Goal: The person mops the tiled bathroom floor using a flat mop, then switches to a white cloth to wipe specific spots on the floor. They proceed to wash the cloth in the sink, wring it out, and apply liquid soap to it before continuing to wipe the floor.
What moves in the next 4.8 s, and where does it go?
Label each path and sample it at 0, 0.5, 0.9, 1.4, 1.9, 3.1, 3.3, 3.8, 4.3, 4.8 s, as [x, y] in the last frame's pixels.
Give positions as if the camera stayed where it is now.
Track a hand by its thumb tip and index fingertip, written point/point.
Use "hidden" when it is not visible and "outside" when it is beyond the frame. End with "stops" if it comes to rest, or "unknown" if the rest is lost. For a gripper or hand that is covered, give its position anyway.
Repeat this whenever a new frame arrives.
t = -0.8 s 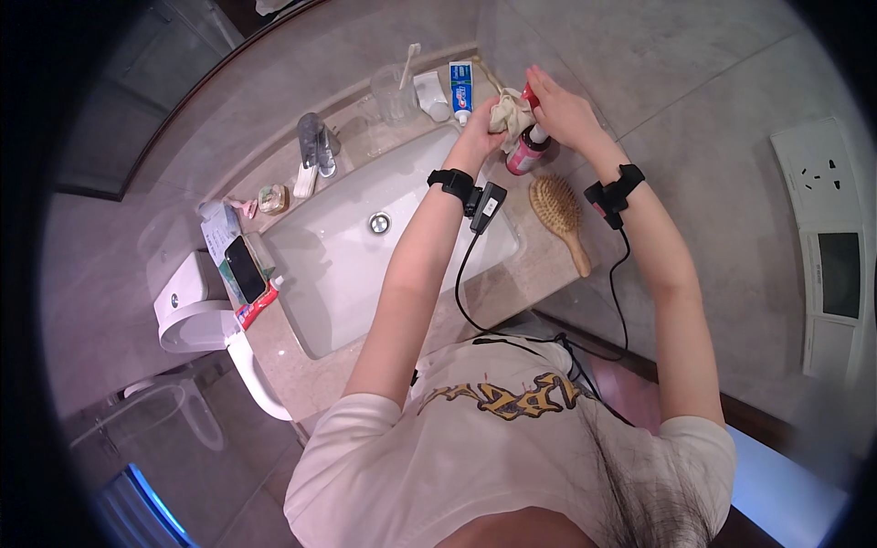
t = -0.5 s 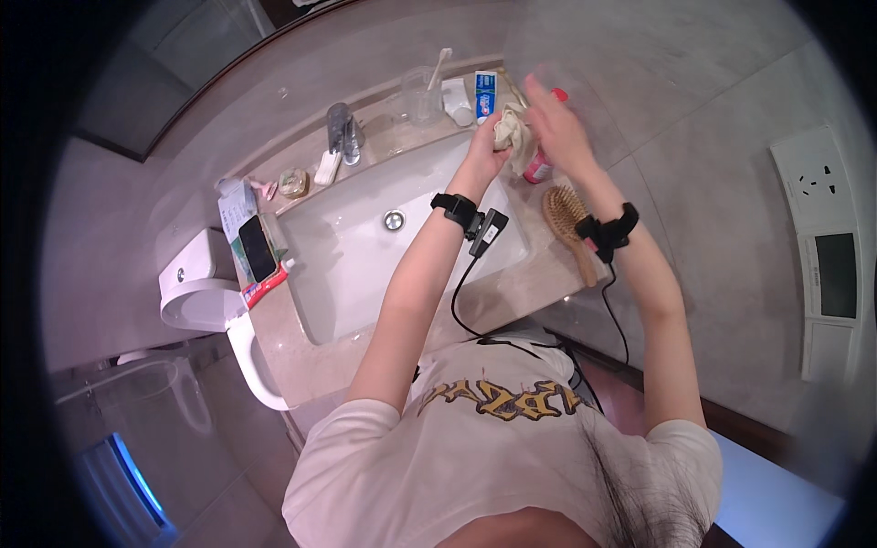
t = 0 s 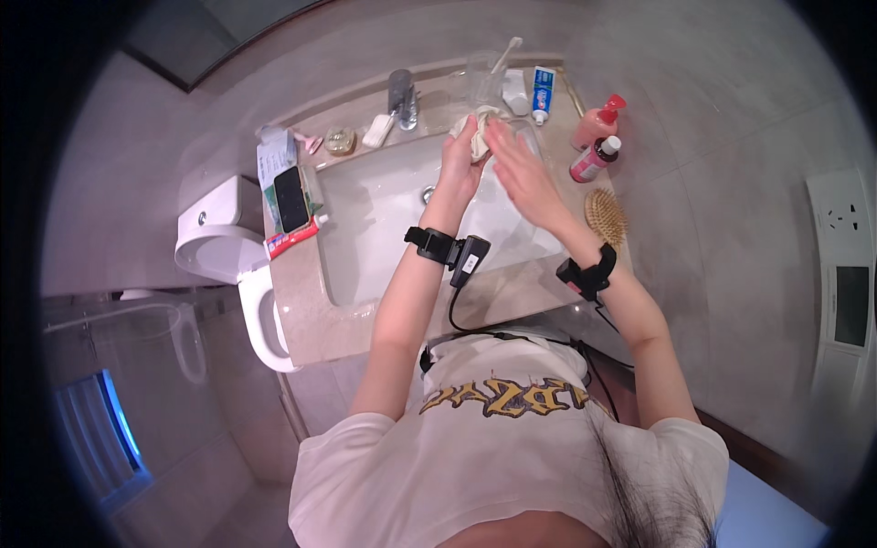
white cloth: [478, 133] [433, 162] [409, 165] [413, 162] [432, 175] [434, 181] [423, 199] [436, 175] [420, 183] [426, 195]
left hand: [471, 115]/[482, 114] [425, 146]/[424, 133] [401, 156]/[408, 137] [378, 172]/[379, 151] [384, 174]/[391, 161] [416, 168]/[427, 184] [411, 165]/[423, 184] [430, 156]/[442, 169] [410, 158]/[420, 166] [423, 146]/[432, 157]
right hand: [496, 162]/[492, 124] [448, 167]/[449, 141] [436, 188]/[443, 172] [435, 154]/[429, 155] [454, 155]/[453, 155] [434, 175]/[440, 173] [417, 193]/[423, 191] [446, 158]/[449, 161] [424, 177]/[424, 172] [417, 189]/[424, 191]

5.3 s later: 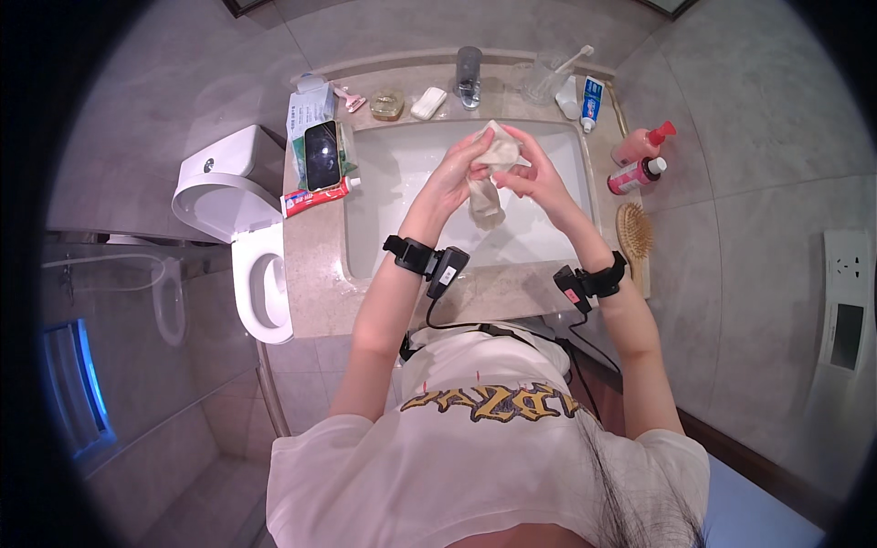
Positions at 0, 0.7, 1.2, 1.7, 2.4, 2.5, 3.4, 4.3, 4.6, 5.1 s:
white cloth: [493, 162] [500, 166] [486, 175] [510, 152] [490, 166] [509, 153] [500, 144] [502, 153] [482, 167] [498, 166]
left hand: [488, 128]/[500, 135] [500, 128]/[506, 141] [495, 129]/[506, 140] [507, 140]/[505, 155] [492, 133]/[499, 145] [502, 136]/[507, 150] [482, 126]/[480, 124] [507, 139]/[504, 131] [484, 126]/[488, 137] [497, 121]/[505, 133]
right hand: [500, 166]/[501, 142] [498, 149]/[499, 156] [492, 150]/[491, 154] [512, 142]/[511, 136] [485, 158]/[486, 158] [509, 143]/[508, 140] [542, 135]/[546, 138] [518, 127]/[516, 125] [491, 153]/[494, 155] [505, 138]/[501, 145]

